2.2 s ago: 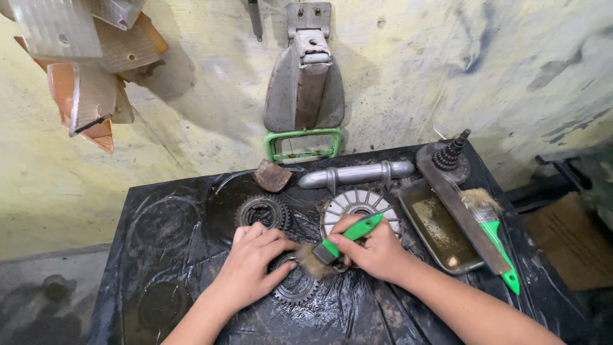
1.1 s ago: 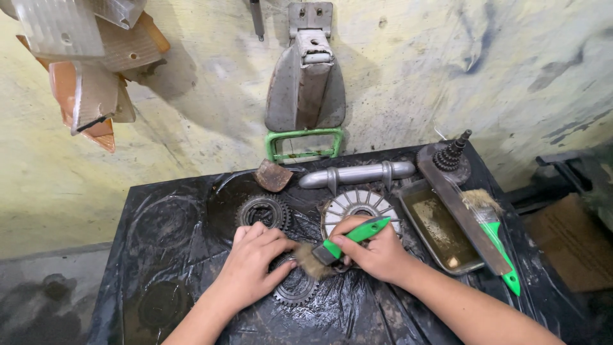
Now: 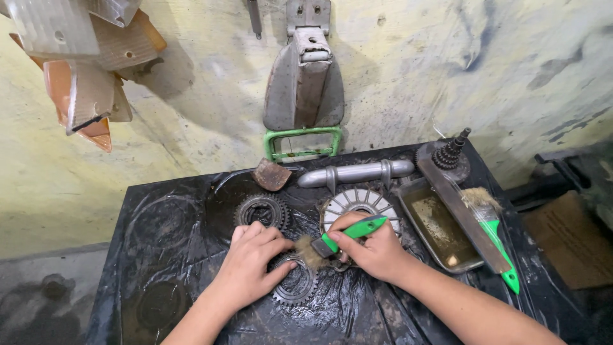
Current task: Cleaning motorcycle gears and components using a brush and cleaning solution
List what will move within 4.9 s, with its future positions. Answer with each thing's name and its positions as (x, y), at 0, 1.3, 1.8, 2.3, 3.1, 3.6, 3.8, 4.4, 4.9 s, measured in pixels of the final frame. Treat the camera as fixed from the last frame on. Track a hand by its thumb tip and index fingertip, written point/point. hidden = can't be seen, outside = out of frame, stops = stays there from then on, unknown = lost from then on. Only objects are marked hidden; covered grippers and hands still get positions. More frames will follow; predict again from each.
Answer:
green-handled paintbrush: (338, 239) (337, 241) (337, 258) (337, 255) (336, 237) (336, 237) (339, 249) stops
right hand: (331, 235)/(329, 237) (329, 238)/(329, 241) (327, 256)/(327, 257) (328, 251)/(327, 253) (329, 233)/(327, 236) (331, 233)/(329, 236) (330, 239)/(333, 246) (333, 239)/(334, 243) (329, 240)/(329, 244)

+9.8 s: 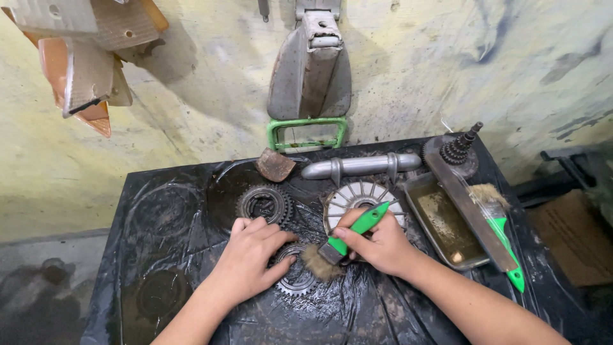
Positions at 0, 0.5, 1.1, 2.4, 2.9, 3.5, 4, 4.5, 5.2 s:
green-handled paintbrush: (345, 241) (342, 237) (341, 228) (342, 229) (341, 229) (345, 240) (342, 236) (342, 229) (345, 241)

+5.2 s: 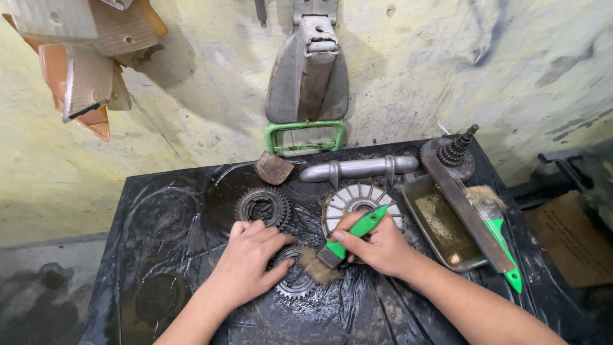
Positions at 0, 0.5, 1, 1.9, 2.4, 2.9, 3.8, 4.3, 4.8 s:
green-handled paintbrush: (343, 243) (342, 236) (340, 231) (339, 230) (337, 234) (339, 234) (338, 231) (341, 232) (344, 248)

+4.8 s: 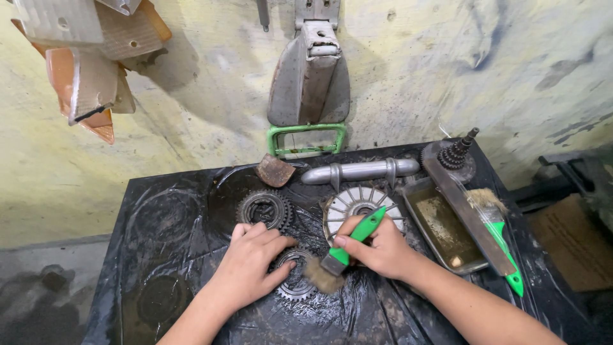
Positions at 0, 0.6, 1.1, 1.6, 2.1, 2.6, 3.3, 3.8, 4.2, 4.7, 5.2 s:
green-handled paintbrush: (345, 250) (342, 233) (342, 234) (344, 244) (343, 250) (342, 239) (343, 244) (341, 233) stops
left hand: (295, 264)/(292, 247) (295, 264)/(292, 247) (295, 264)/(292, 246) (294, 266)/(293, 247) (292, 262)/(298, 243) (294, 265)/(298, 245) (295, 263)/(292, 234) (294, 263)/(293, 234) (295, 263)/(297, 232) (294, 263)/(296, 237) (294, 262)/(288, 247)
right hand: (337, 241)/(336, 245) (335, 232)/(333, 232) (335, 232)/(333, 232) (335, 240)/(333, 243) (335, 242)/(336, 245) (334, 235)/(333, 237) (334, 240)/(333, 241) (333, 231)/(332, 231) (333, 233)/(329, 234) stops

